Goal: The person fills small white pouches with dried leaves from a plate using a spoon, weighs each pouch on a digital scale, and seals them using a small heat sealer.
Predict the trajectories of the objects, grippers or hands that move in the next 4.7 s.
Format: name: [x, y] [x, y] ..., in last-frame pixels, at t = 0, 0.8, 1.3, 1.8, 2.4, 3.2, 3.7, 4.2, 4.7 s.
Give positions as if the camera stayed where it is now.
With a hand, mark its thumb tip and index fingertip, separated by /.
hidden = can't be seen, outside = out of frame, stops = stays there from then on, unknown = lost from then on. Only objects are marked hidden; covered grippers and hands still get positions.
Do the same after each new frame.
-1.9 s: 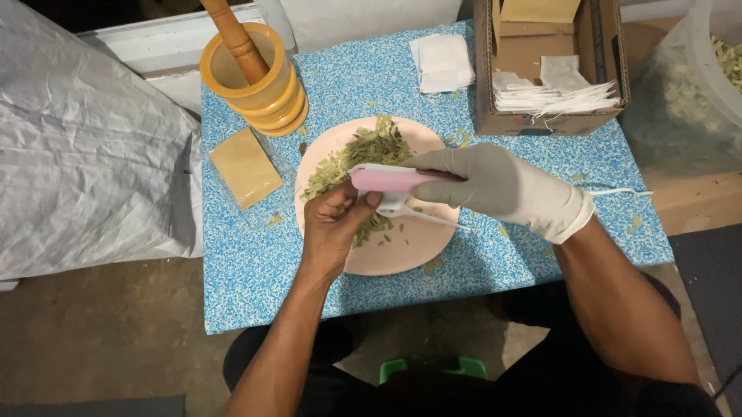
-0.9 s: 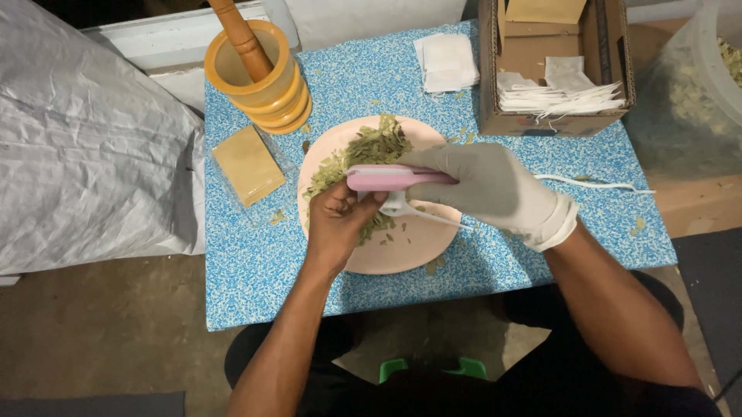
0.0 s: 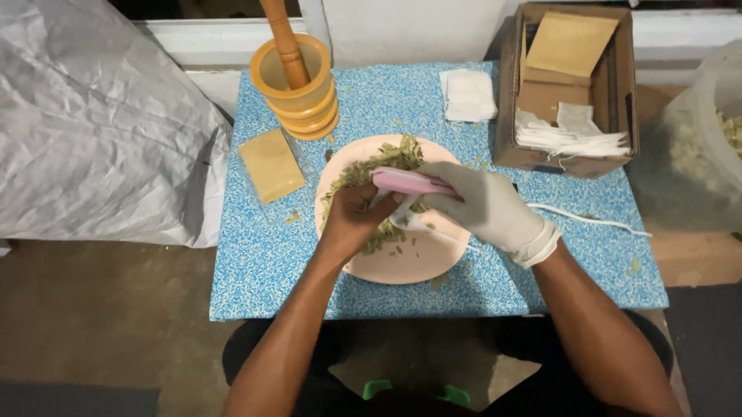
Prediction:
left hand: [411, 189]/[406, 210] [398, 203]/[392, 216] [394, 193]/[391, 181] [392, 189]/[394, 189] [393, 186]/[379, 210] [395, 186]/[405, 183] stops
right hand: [421, 199]/[419, 166] [418, 200]/[413, 167] [421, 197]/[415, 166] [425, 193]/[421, 163] [437, 192]/[425, 162] stops

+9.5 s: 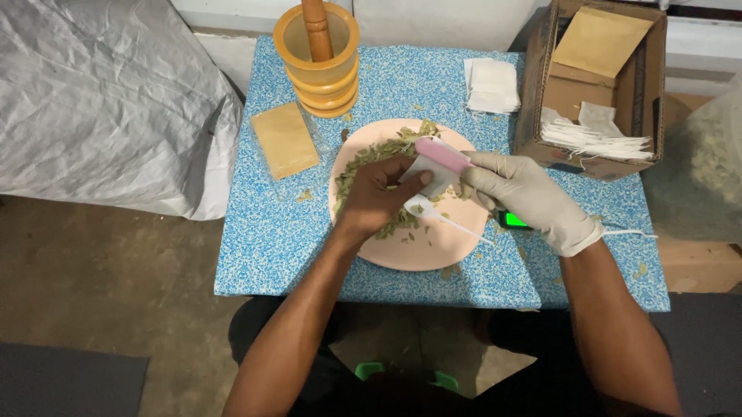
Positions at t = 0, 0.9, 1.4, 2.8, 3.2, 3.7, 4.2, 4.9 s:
pink heat sealer: [449, 158] [451, 163] [521, 166] [579, 205] [607, 214] stops
filled white pouch: [431, 176] [433, 180] [430, 163] [432, 166] [445, 185] [451, 190] [449, 193] [445, 188]
left hand: [431, 175]/[433, 171] [422, 172]/[428, 171] [417, 166]/[421, 174] [418, 171]/[423, 169] [426, 188]/[429, 185] [436, 204]/[438, 198] [436, 201]/[440, 194] [428, 189]/[432, 184]
right hand: [455, 171]/[449, 159] [461, 177]/[453, 179] [523, 183]/[513, 152] [568, 222]/[585, 198] [586, 183]/[580, 184] [438, 213]/[428, 184] [437, 209]/[435, 186] [448, 183]/[444, 178]

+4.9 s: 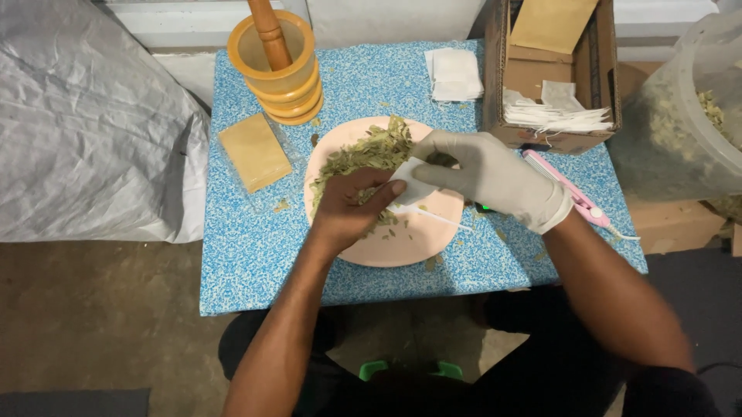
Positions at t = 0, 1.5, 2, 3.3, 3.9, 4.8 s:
filled white pouch: [413, 182] [522, 103] hidden hidden hidden hidden
empty white pouch: [456, 74] [456, 74] [456, 74] [456, 74] [449, 75] [457, 35]
left hand: [396, 184]/[400, 179] [385, 170]/[393, 162] [384, 170]/[393, 162] [308, 177]/[313, 168] [311, 181]/[313, 168] [328, 173]/[330, 165]
right hand: [414, 176]/[411, 171] [519, 100]/[526, 105] [492, 121]/[505, 106] [471, 98]/[468, 100] [459, 78]/[460, 84] [472, 31]/[472, 35]

